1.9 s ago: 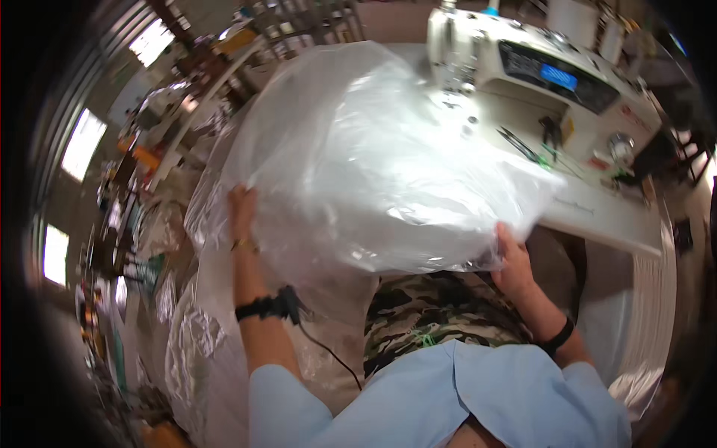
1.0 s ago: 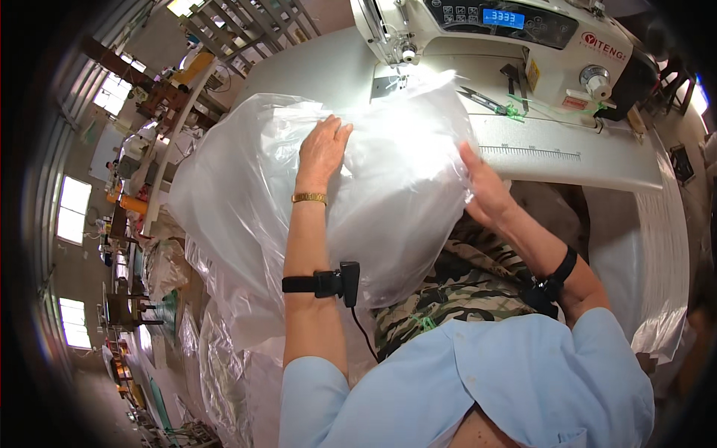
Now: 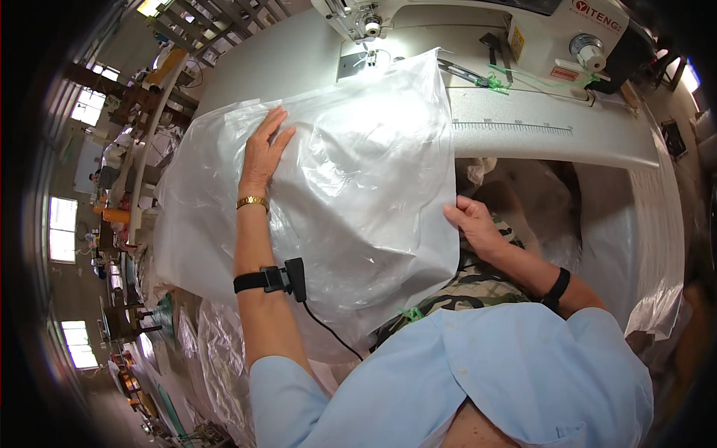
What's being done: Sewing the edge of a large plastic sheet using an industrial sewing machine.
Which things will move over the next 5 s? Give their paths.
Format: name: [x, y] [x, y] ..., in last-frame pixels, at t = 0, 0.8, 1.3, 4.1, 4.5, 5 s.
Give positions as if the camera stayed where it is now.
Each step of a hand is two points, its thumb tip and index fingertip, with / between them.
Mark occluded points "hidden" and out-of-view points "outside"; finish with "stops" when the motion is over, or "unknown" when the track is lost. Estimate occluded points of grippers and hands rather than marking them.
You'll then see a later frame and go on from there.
clear plastic liner bag: [325, 202] [331, 203] [292, 199] [313, 190] stops
white woven plastic sheet: [639, 235] [639, 235] [639, 235] [650, 247] [674, 292] [621, 269]
left hand: [296, 129]/[289, 113] [375, 110]/[385, 91] [387, 123]/[385, 102] outside/[611, 399] [586, 270]/[624, 250] [558, 251]/[572, 228]
right hand: [444, 210]/[434, 209] [455, 128]/[444, 104] [423, 105]/[418, 91] [648, 297]/[645, 302] [572, 346]/[579, 330] [650, 351]/[650, 321]

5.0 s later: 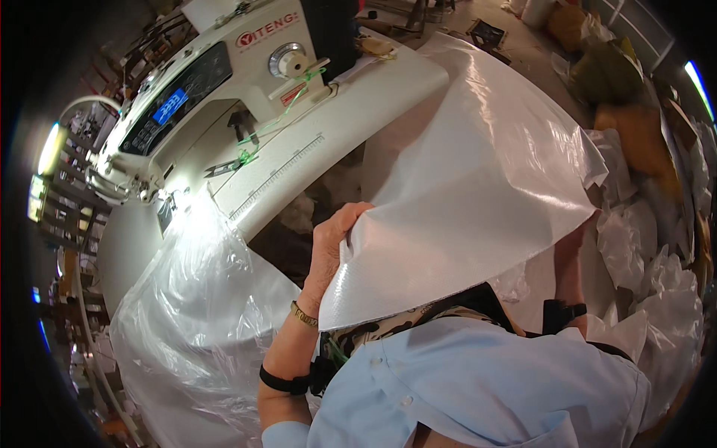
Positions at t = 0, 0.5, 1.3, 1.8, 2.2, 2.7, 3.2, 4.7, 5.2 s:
clear plastic liner bag: [196, 325] [196, 325] [196, 325] [196, 325] [196, 325] [196, 325] [196, 325] [281, 276] [274, 271]
white woven plastic sheet: [470, 190] [478, 254] [203, 281] [219, 333] [202, 336] [208, 375] [215, 374] [202, 360] [192, 358]
left hand: [378, 240]/[374, 211] [415, 272]/[378, 177] [218, 291]/[185, 250] unknown
right hand: [594, 205]/[570, 186] [597, 152]/[587, 120] [302, 147]/[287, 41] [381, 66]/[384, 47] [317, 89]/[289, 96] [152, 213]/[169, 222] [209, 222]/[223, 220] [209, 199]/[208, 199] [201, 211]/[193, 206]

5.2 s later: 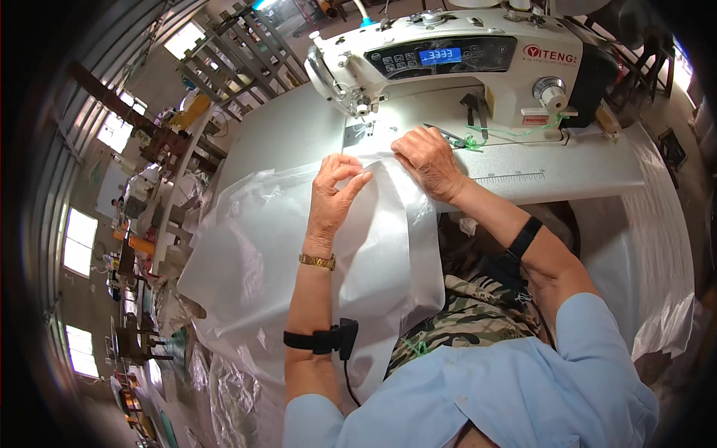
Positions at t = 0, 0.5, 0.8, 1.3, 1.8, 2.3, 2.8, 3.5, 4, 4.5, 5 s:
clear plastic liner bag: [423, 246] [379, 310] [363, 328] [354, 344] [338, 374] [400, 377] [425, 328] [419, 310] [409, 292] [420, 302] [457, 323]
white woven plastic sheet: [291, 263] [319, 297] [322, 307] [323, 311] [314, 314] [312, 299] [328, 288] [331, 283] stops
left hand: [369, 175]/[364, 176] [350, 199]/[345, 195] [347, 199]/[338, 198] [352, 201]/[341, 204] [329, 189]/[317, 195] [291, 129]/[289, 139] [282, 115]/[280, 127] [271, 114]/[273, 128] [256, 113]/[263, 126] [262, 109]/[268, 124] [287, 114]/[282, 130]
right hand: [399, 157]/[395, 149] [366, 182]/[368, 176] [364, 190]/[370, 190] [352, 198]/[364, 189] [333, 193]/[349, 198] [356, 279]/[349, 255] [392, 260]/[393, 239] [375, 261]/[374, 266] [368, 296]/[376, 319] [402, 249]/[402, 240] [326, 201]/[348, 197]

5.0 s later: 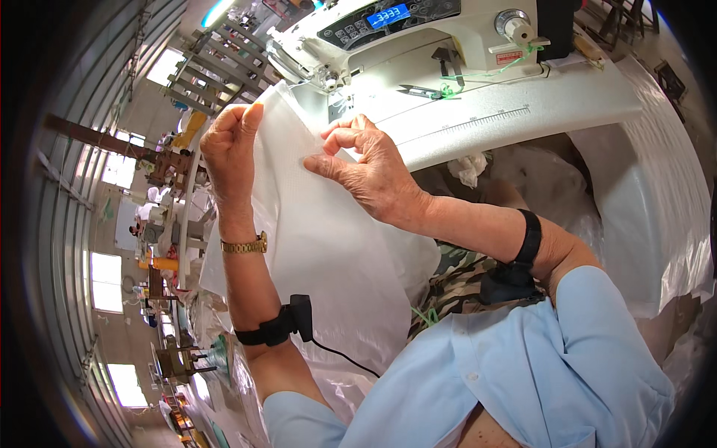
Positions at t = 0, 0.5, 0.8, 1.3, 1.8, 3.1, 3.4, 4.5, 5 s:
clear plastic liner bag: [409, 252] [416, 257] [417, 249] [418, 250] [421, 251] [251, 203] [242, 210] [245, 196] [407, 206]
white woven plastic sheet: [319, 246] [315, 251] [318, 250] [321, 252] [319, 252] [327, 270] [303, 277] [311, 238] [309, 240]
left hand: [256, 103]/[257, 118] [259, 111]/[263, 127] [275, 115]/[273, 128] [284, 115]/[278, 130] [293, 114]/[285, 125] [334, 134]/[329, 155] [335, 133]/[342, 153] [337, 111]/[339, 123] [347, 109]/[347, 123]
right hand: [301, 169]/[326, 164] [318, 161]/[335, 173] [295, 125]/[319, 119] [296, 118]/[312, 119] [302, 115]/[315, 125] [352, 172]/[350, 135] [361, 178]/[352, 141] [348, 129]/[354, 145] [359, 126]/[364, 123]

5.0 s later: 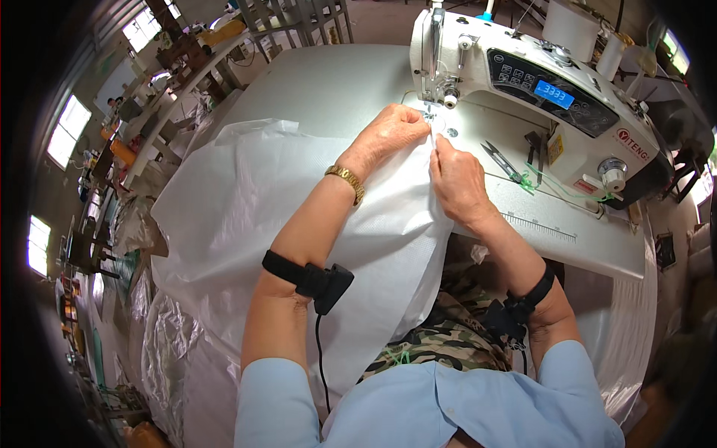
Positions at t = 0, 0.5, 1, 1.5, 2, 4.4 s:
white woven plastic sheet: [308, 235] [310, 237] [305, 230] [302, 236] [297, 230] [300, 211]
left hand: [431, 127]/[420, 141] [431, 130]/[418, 141] [428, 136]/[421, 133] [430, 182]/[430, 153] [418, 163]/[427, 144] [411, 134]/[423, 127]
right hand: [434, 154]/[439, 153] [441, 159]/[443, 154] [436, 150]/[433, 146] [436, 151]/[434, 144] [436, 145]/[434, 140] [444, 109]/[443, 108]

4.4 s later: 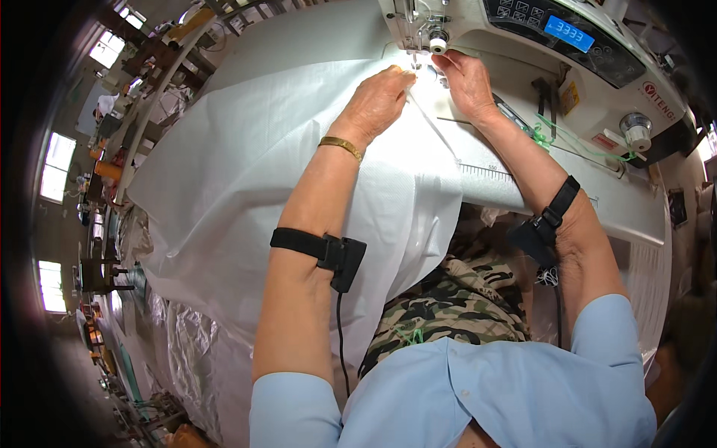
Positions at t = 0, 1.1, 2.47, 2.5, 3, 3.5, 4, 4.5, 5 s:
clear plastic liner bag: [435, 218] [429, 224] [433, 239] [435, 241] [428, 280] [451, 241] [456, 255] [449, 232] [441, 217]
white woven plastic sheet: [286, 196] [280, 198] [299, 210] [296, 215] [301, 239] [300, 261] [307, 256] [301, 247] [291, 241]
left hand: [397, 90]/[411, 82] [392, 96]/[407, 85] [314, 152]/[301, 122] [313, 154]/[300, 124] [392, 273]/[404, 233] [385, 288]/[389, 291] [388, 284]/[395, 283] [358, 277]/[357, 286] [367, 283]/[361, 289]
right hand: [432, 58]/[431, 58] [429, 57]/[426, 53] [464, 258]/[461, 257] [466, 254]/[468, 253] [425, 239]/[426, 223] [427, 291]/[426, 293] [395, 336]/[398, 344] [401, 282]/[390, 282] [390, 273]/[384, 264]

